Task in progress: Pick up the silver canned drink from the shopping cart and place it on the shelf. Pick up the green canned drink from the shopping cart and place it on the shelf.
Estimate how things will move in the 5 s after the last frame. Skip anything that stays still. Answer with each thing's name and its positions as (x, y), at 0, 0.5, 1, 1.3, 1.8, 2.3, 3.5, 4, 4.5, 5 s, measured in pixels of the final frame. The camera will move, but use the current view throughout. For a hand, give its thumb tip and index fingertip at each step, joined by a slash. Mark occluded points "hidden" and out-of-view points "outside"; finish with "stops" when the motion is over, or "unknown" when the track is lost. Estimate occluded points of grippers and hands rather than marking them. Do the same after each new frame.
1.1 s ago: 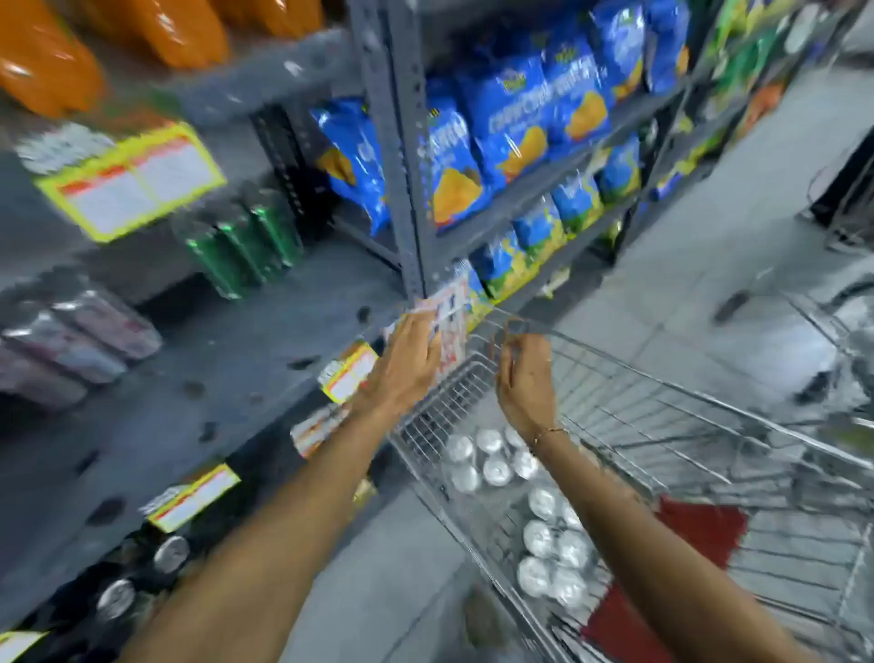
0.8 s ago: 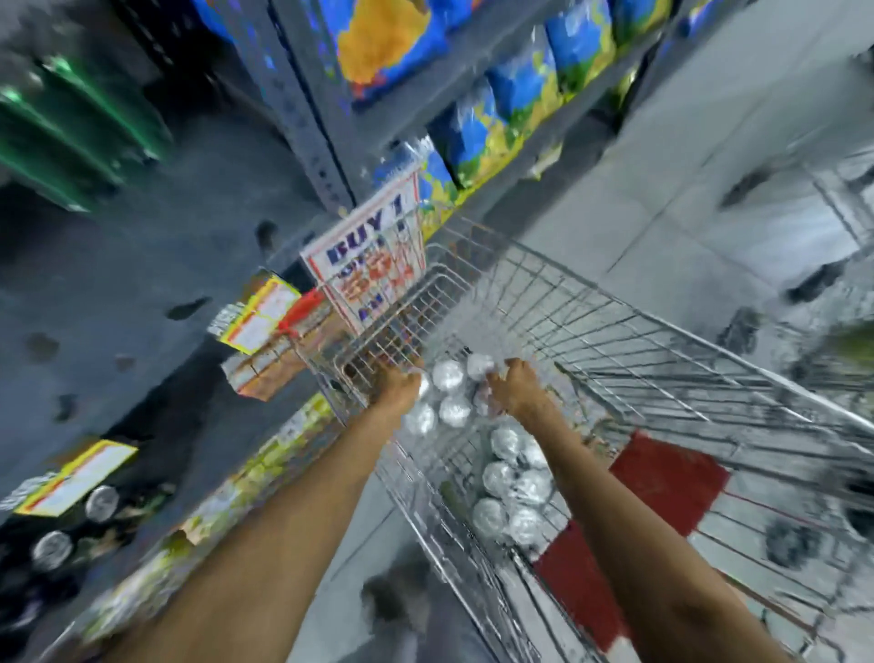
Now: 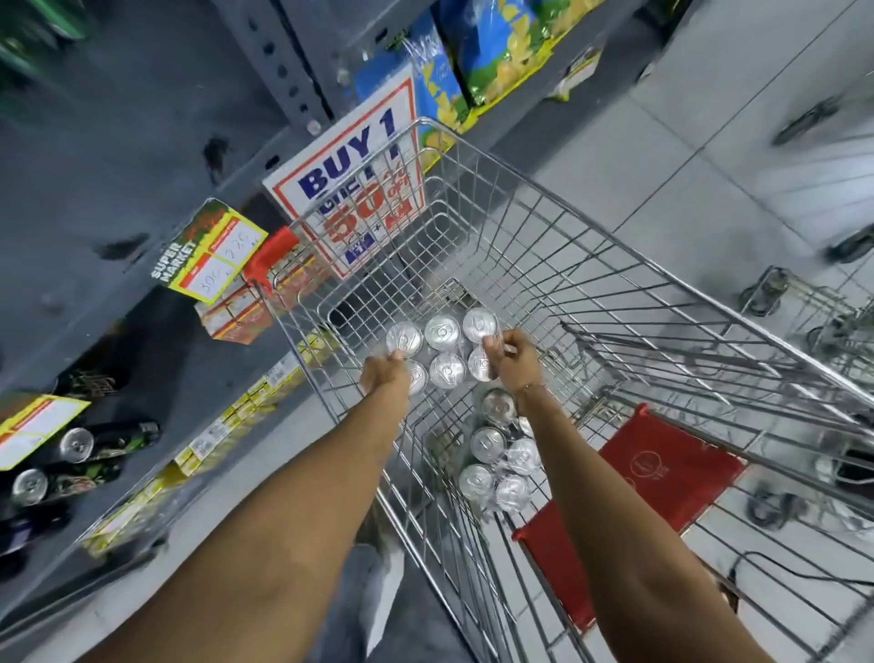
silver six-pack of Diet Coke cans: (442, 354) (449, 320) outside outside outside outside hidden hidden hidden outside
green six-pack of cans: (494, 454) (494, 454) (494, 454) hidden hidden hidden (508, 470) (502, 451) (488, 396) (382, 321)
left hand: (404, 353)/(399, 365) (364, 295)/(380, 309) outside outside outside outside (509, 425)/(491, 421) (520, 416)/(527, 392) (442, 365)/(433, 365) (254, 269)/(258, 326)
right hand: (486, 339)/(492, 346) (520, 294)/(520, 318) (77, 59)/(155, 169) outside outside outside (570, 485)/(562, 492) (483, 477)/(469, 489) (521, 417)/(524, 426) (451, 315)/(459, 324)

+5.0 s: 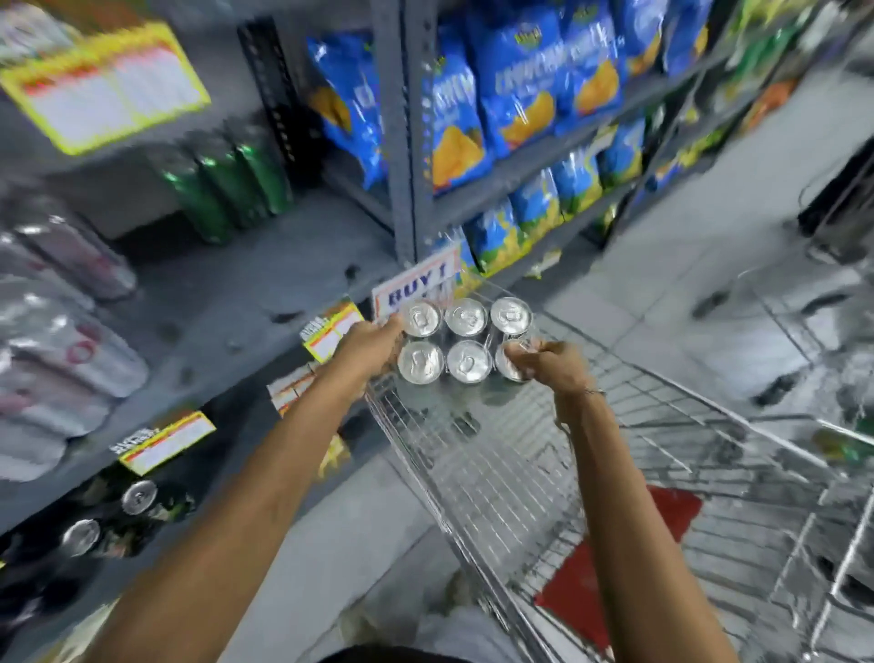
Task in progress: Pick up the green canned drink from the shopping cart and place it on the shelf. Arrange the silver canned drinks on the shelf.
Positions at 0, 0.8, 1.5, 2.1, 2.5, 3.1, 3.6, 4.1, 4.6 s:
silver six-pack of Diet Coke cans: (55, 383) (55, 383) (55, 383) (55, 383) (55, 383) (55, 383) (55, 383) (30, 369) (70, 362)
green six-pack of cans: (466, 349) (216, 240) (247, 234) (282, 234) (292, 241) stops
left hand: (408, 312)/(403, 342) (143, 250)/(153, 269) (171, 258)/(190, 262) (219, 272)/(244, 266) (231, 277)/(248, 271) (217, 270)/(242, 275) outside outside outside
right hand: (503, 349)/(506, 356) (281, 181)/(296, 211) (286, 174)/(293, 204) (338, 208)/(323, 238) (346, 209)/(332, 233) (348, 196)/(326, 219) (52, 274)/(50, 272) (79, 288)/(57, 318) (124, 293)/(102, 319)

